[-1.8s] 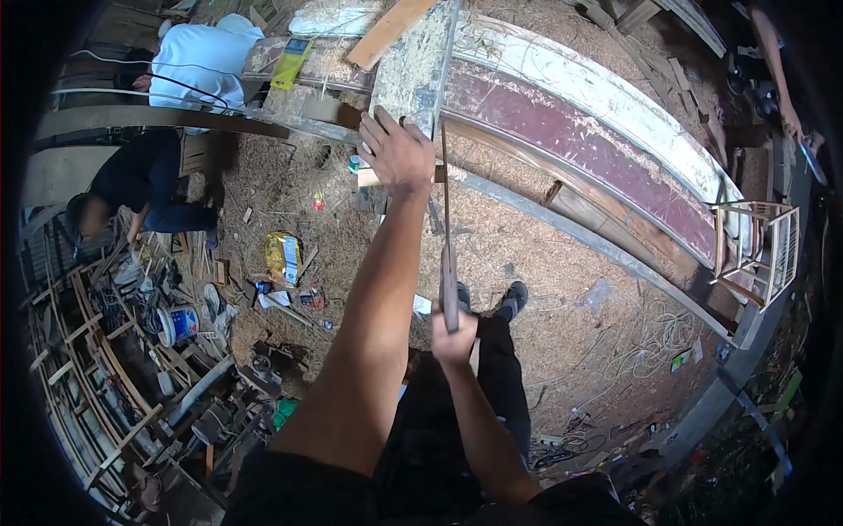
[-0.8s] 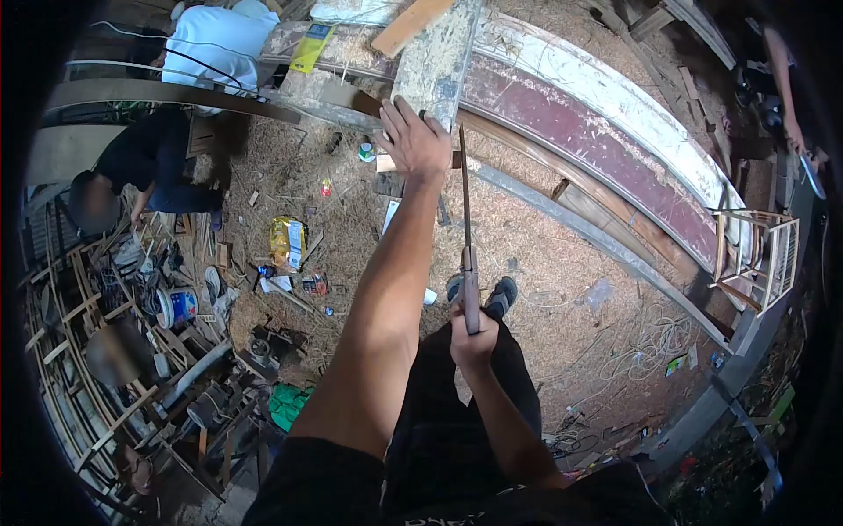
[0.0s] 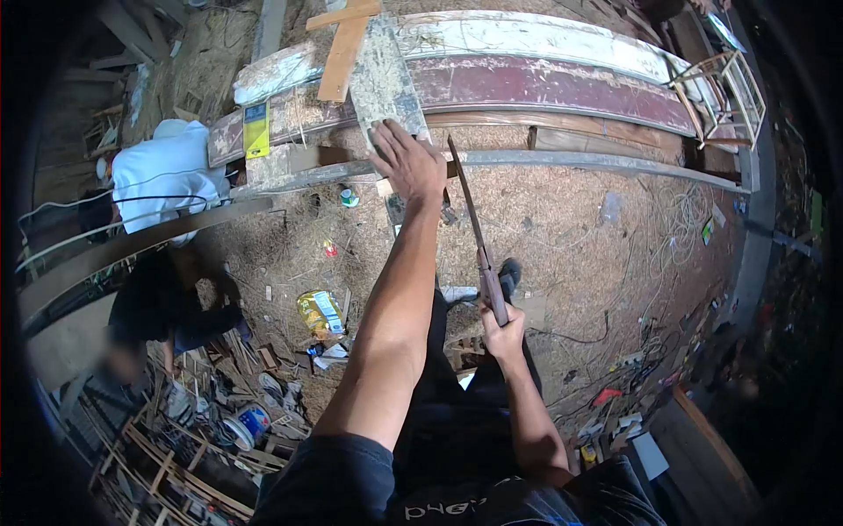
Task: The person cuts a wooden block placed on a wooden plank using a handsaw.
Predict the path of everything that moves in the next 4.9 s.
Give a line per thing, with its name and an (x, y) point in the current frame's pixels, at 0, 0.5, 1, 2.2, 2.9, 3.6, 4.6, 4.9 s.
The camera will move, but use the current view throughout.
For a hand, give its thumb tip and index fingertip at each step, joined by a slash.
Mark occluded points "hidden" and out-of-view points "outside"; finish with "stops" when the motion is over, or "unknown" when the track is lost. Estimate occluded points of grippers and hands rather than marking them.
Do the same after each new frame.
handsaw with wooden handle: (478, 237) (490, 233) (486, 239) (464, 174) (481, 216) (484, 233) (502, 242) (502, 239)
right hand: (482, 307)/(485, 318) (500, 307)/(499, 316) (495, 305)/(498, 319) (473, 235)/(472, 249) (495, 283)/(494, 299) (498, 307)/(497, 319) (519, 314)/(517, 318) (520, 311)/(516, 320)

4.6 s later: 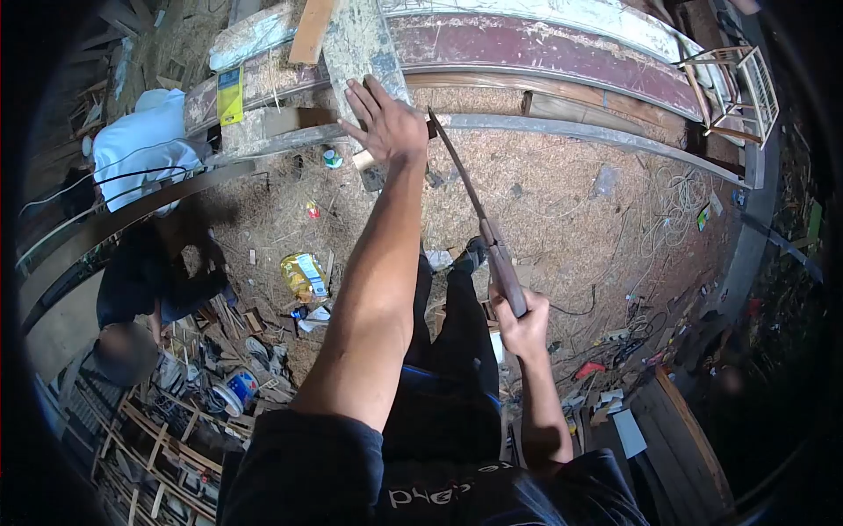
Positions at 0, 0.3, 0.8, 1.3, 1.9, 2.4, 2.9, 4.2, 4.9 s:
handsaw with wooden handle: (481, 217) (479, 214) (461, 176) (467, 193) (457, 186) (462, 203) (462, 204) (461, 190) (473, 191)
right hand: (495, 296)/(493, 300) (494, 295)/(490, 304) (478, 251)/(476, 262) (478, 267)/(477, 279) (466, 264)/(468, 277) (469, 283)/(467, 289) (470, 278)/(468, 288) (474, 269)/(471, 275) (497, 269)/(493, 273)

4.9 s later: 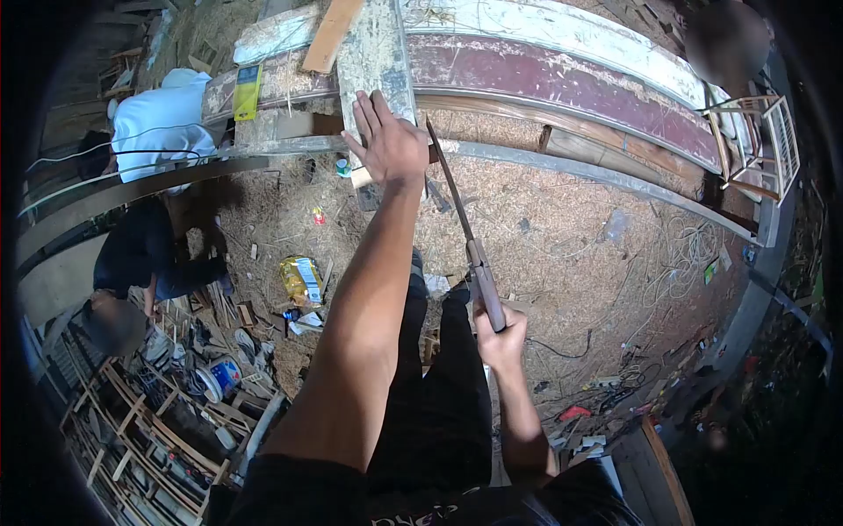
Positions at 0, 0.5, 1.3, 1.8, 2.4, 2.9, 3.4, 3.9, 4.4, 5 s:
handsaw with wooden handle: (466, 226) (466, 234) (608, 503) hidden hidden hidden hidden hidden hidden hidden
small wooden block: (394, 166) (394, 167) (412, 243) hidden hidden hidden hidden hidden outside hidden
left hand: (397, 120)/(375, 93) (398, 119)/(376, 97) (479, 238)/(460, 209) unknown
right hand: (479, 310)/(475, 314) (473, 310)/(469, 309) outside unknown

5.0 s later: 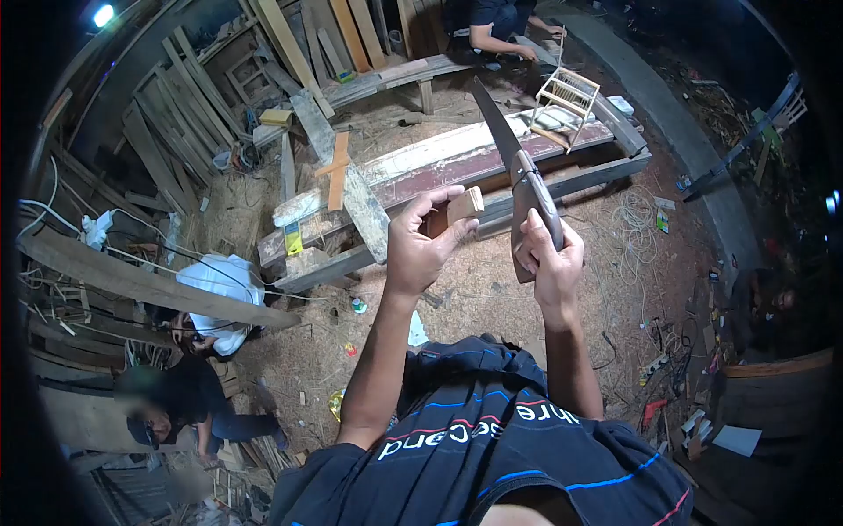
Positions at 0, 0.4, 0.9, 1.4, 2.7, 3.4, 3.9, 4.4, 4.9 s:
handsaw with wooden handle: (519, 164) (480, 184) (447, 256) (441, 259) (426, 243) (427, 252) (426, 247) (420, 240) (403, 220)
small wooden block: (454, 212) (397, 218) (391, 240) stops
left hand: (470, 224)/(461, 194) (430, 216)/(422, 194) (402, 243)/(400, 232) (396, 233)/(392, 225) (396, 232)/(392, 222) (382, 219)/(364, 216) stops
right hand: (534, 215)/(526, 232) (508, 219)/(491, 250) (461, 279)/(464, 298) (456, 284)/(461, 301) (446, 263)/(453, 280) (445, 268)/(449, 285) (440, 261)/(448, 279) (433, 251)/(440, 270) (412, 230)/(420, 249)

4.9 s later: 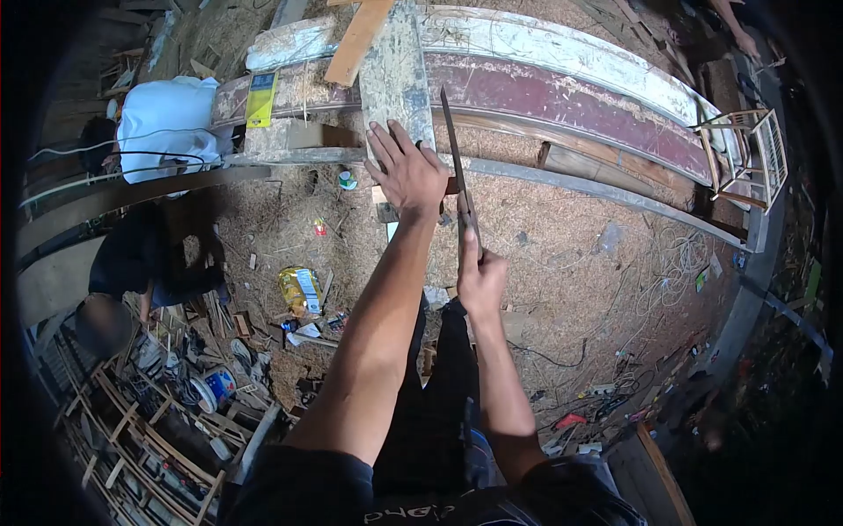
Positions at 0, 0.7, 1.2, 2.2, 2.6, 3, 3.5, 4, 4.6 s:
handsaw with wooden handle: (462, 188) (461, 184) (464, 220) (463, 189) (473, 246) (480, 252) (565, 274) (508, 249) (473, 237)
right hand: (471, 232)/(465, 267) (468, 237)/(463, 272) (467, 279)/(462, 305) (470, 253)/(465, 284) (481, 305)/(478, 335) (502, 301)/(500, 337) (531, 358)/(515, 379) (490, 298)/(482, 320) (468, 283)/(468, 307)

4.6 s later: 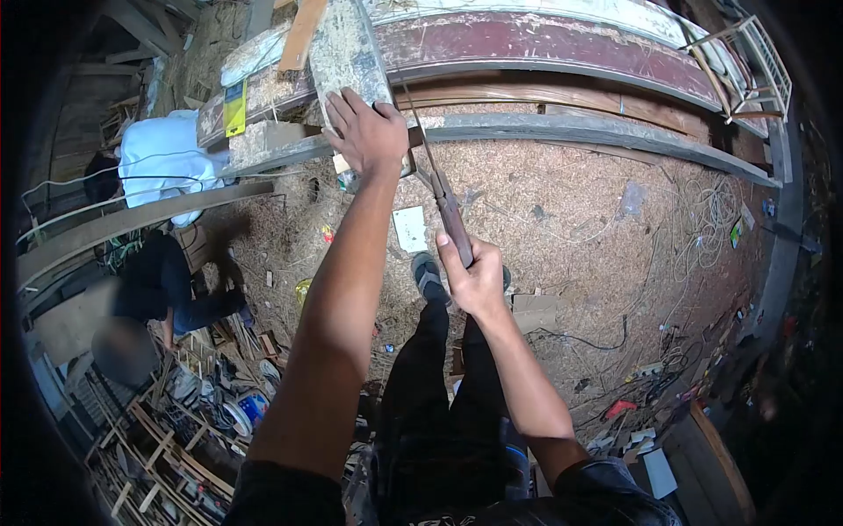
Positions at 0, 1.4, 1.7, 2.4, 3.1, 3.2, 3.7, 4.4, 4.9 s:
handsaw with wooden handle: (436, 179) (451, 208) (452, 208) (452, 209) (453, 197) (455, 209) (432, 145) (440, 166) (451, 179)
left hand: (378, 105)/(340, 90) (397, 112)/(393, 119) (397, 112)/(395, 119) (396, 110)/(394, 116) (396, 111)/(395, 119) (401, 110)/(398, 120) (407, 114)/(403, 120) (405, 112)/(402, 118) (410, 118)/(406, 121)
right hand: (440, 235)/(449, 268) (466, 274)/(468, 309) (467, 268)/(469, 304) (462, 278)/(462, 307) (471, 266)/(479, 308) (473, 271)/(478, 312) (443, 200)/(440, 243) (447, 226)/(448, 267) (482, 236)/(473, 273)

